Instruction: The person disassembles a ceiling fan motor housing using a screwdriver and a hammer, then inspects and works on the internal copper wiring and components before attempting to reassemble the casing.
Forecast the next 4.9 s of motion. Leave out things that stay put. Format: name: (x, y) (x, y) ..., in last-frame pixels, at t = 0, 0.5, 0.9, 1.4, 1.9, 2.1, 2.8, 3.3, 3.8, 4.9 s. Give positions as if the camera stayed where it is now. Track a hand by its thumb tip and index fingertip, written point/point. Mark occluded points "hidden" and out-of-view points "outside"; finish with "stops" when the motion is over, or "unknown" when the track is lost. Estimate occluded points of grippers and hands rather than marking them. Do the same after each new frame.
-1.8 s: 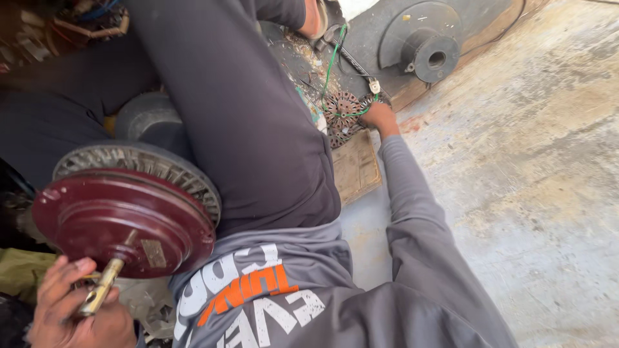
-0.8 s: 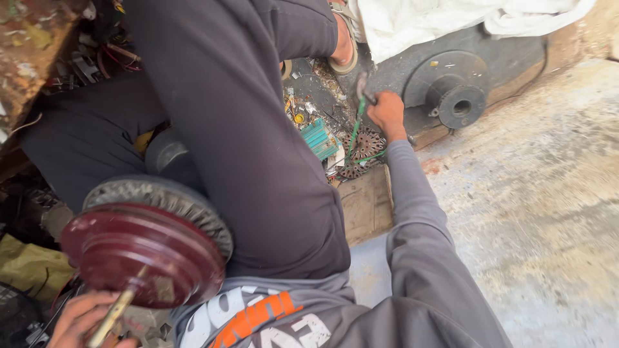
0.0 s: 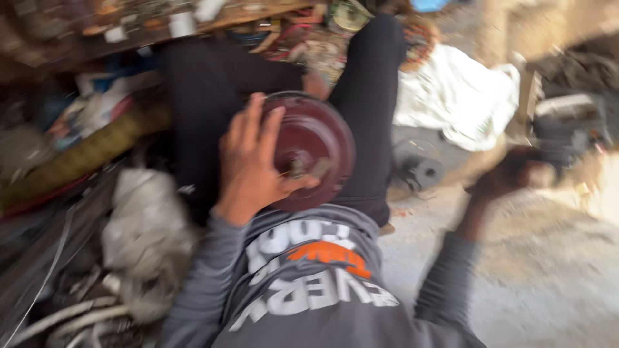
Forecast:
claw hammer: (513, 169) (409, 165) (378, 190) (445, 239) (398, 166) (474, 227) (394, 179) (443, 139) (450, 260) (443, 174)
maroon fan motor cover with stator and shaft: (298, 155) (279, 155) (264, 146) (274, 140) (269, 141) (278, 142) (272, 153) (256, 159) (250, 154) (244, 162)
left hand: (318, 182)/(276, 108) (309, 162)/(257, 91) (302, 162)/(236, 83) (313, 156)/(253, 80) (316, 152)/(250, 84) (311, 158)/(255, 84) (306, 162)/(248, 93) (292, 171)/(235, 105) (289, 167)/(233, 104) (264, 183)/(210, 124)
right hand: (474, 134)/(489, 123) (399, 198)/(390, 194) (373, 255)/(375, 242) (393, 265)/(378, 251) (403, 209)/(392, 203) (388, 252)/(390, 251) (371, 237)/(368, 222) (429, 160)/(416, 176) (401, 270)/(392, 255) (440, 141)/(433, 152)

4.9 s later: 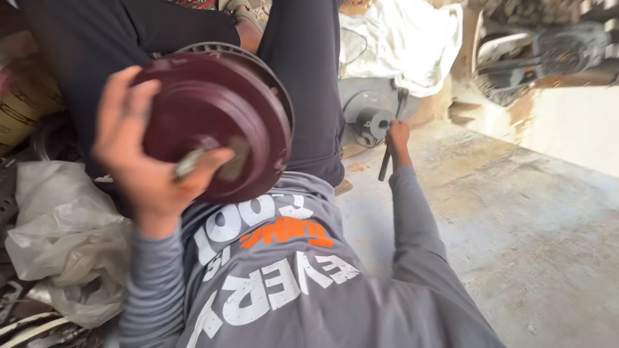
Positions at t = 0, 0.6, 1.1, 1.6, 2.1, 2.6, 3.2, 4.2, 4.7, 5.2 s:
claw hammer: (394, 133) (376, 164) (352, 152) (336, 157) (345, 168) hidden hidden hidden hidden hidden
maroon fan motor cover with stator and shaft: (205, 130) (69, 177) (62, 211) (62, 210) (74, 201) (75, 148) (27, 155) (17, 192) (36, 205) (101, 173)
left hand: (234, 151)/(155, 90) outside/(56, 138) outside/(34, 154) outside/(30, 151) (11, 188)/(65, 122) outside/(46, 103) outside outside (19, 262)/(17, 106) (57, 247)/(68, 126)
right hand: (389, 100)/(384, 112) (379, 132)/(387, 135) (344, 153)/(347, 151) (334, 167)/(338, 163) (338, 169)/(344, 156) (228, 221)/(208, 98) (139, 245)/outside (81, 281)/outside (82, 279)/outside (139, 252)/outside

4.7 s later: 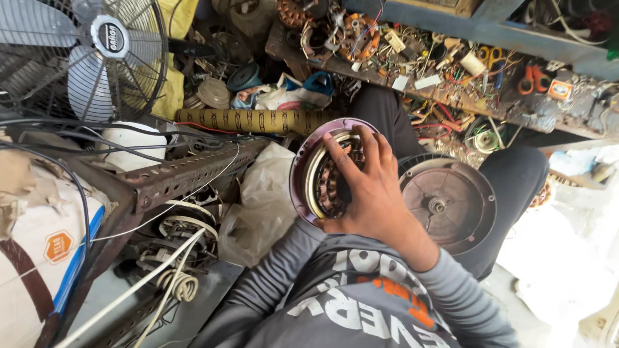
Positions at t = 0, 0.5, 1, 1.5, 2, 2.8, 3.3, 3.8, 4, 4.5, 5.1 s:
maroon fan motor cover with stator and shaft: (339, 174) (347, 181) (364, 187) (373, 186) (372, 189) (427, 196) (462, 215) (444, 218) (439, 217) (469, 214) (449, 203)
left hand: (307, 190)/(348, 132) (308, 198)/(345, 151) (327, 187)/(365, 154) (349, 183)/(383, 165) (359, 189)/(388, 169) (391, 217)/(392, 150) (443, 234)/(440, 185) (463, 224)/(461, 210) (461, 220)/(460, 212) (464, 216)/(463, 203) (459, 224)/(465, 212)
right hand: (318, 221)/(327, 136) (370, 230)/(396, 135) (358, 243)/(345, 162) (365, 241)/(355, 159) (364, 249)/(353, 159) (406, 238)/(461, 148) (467, 222)/(459, 180) (430, 209)/(430, 191) (423, 211)/(422, 189) (560, 240)/(511, 184) (486, 227)/(507, 211)

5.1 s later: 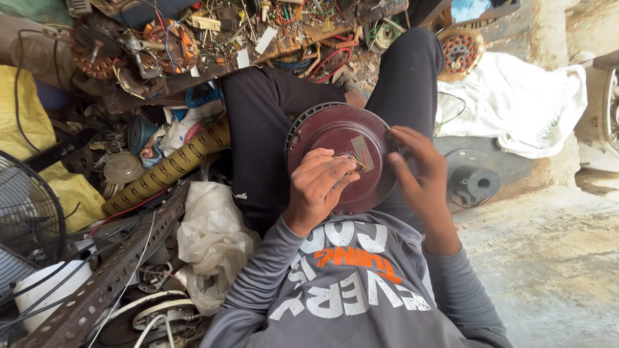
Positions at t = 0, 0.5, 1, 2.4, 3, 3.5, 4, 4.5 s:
maroon fan motor cover with stator and shaft: (343, 159) (344, 154) (341, 162) (352, 163) (364, 160) (361, 164) (361, 163) (361, 159)
left hand: (358, 175)/(353, 164) (350, 176)/(341, 154) (311, 169)/(318, 155) (341, 185)/(328, 152) (355, 187)/(368, 147) (361, 150)/(360, 143) (351, 193)/(348, 167) (365, 185)/(374, 175)
right hand: (392, 154)/(397, 130) (359, 174)/(365, 165) (354, 181)/(363, 177) (369, 173)/(369, 167) (370, 183)/(374, 180) (371, 184)/(373, 175) (373, 181)/(373, 170) (372, 184)/(374, 178)

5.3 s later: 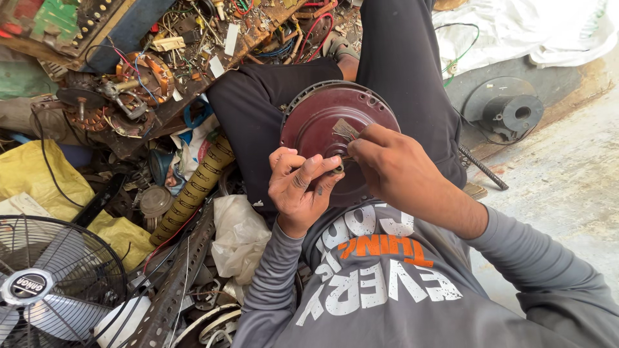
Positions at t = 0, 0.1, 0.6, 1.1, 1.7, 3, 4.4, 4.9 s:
maroon fan motor cover with stator and shaft: (340, 143) (340, 144) (332, 144) (326, 143) (326, 144) (324, 147) stops
right hand: (362, 165)/(352, 152) (358, 162)/(351, 152) (349, 160)/(342, 151) (351, 151)/(347, 144) (346, 158)/(339, 150) (345, 156)/(343, 149) (344, 158)/(337, 149) (343, 163)/(337, 154)

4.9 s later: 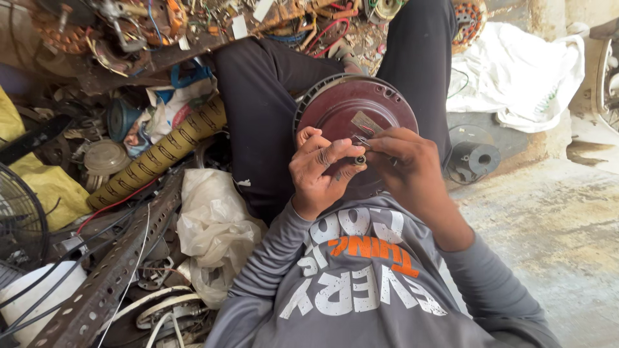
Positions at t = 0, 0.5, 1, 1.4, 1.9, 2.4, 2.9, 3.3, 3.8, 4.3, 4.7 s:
left hand: (364, 166)/(350, 139) (364, 168)/(352, 147) (357, 161)/(369, 129) (351, 141)/(363, 132) (355, 134)/(358, 125) (363, 161)/(359, 155) (355, 154)/(356, 155) (364, 158)/(357, 156) (378, 156)/(371, 153) (374, 158)/(362, 158) (388, 187)/(373, 183)
right hand: (369, 154)/(366, 143) (366, 135)/(365, 127) (371, 153)/(369, 139) (373, 154)/(365, 140) (366, 156)/(362, 144) (357, 159)/(365, 148) (357, 161)/(370, 149) (359, 159)/(371, 144) (358, 155)/(363, 135) (354, 155)/(359, 136) (352, 146)/(365, 139)

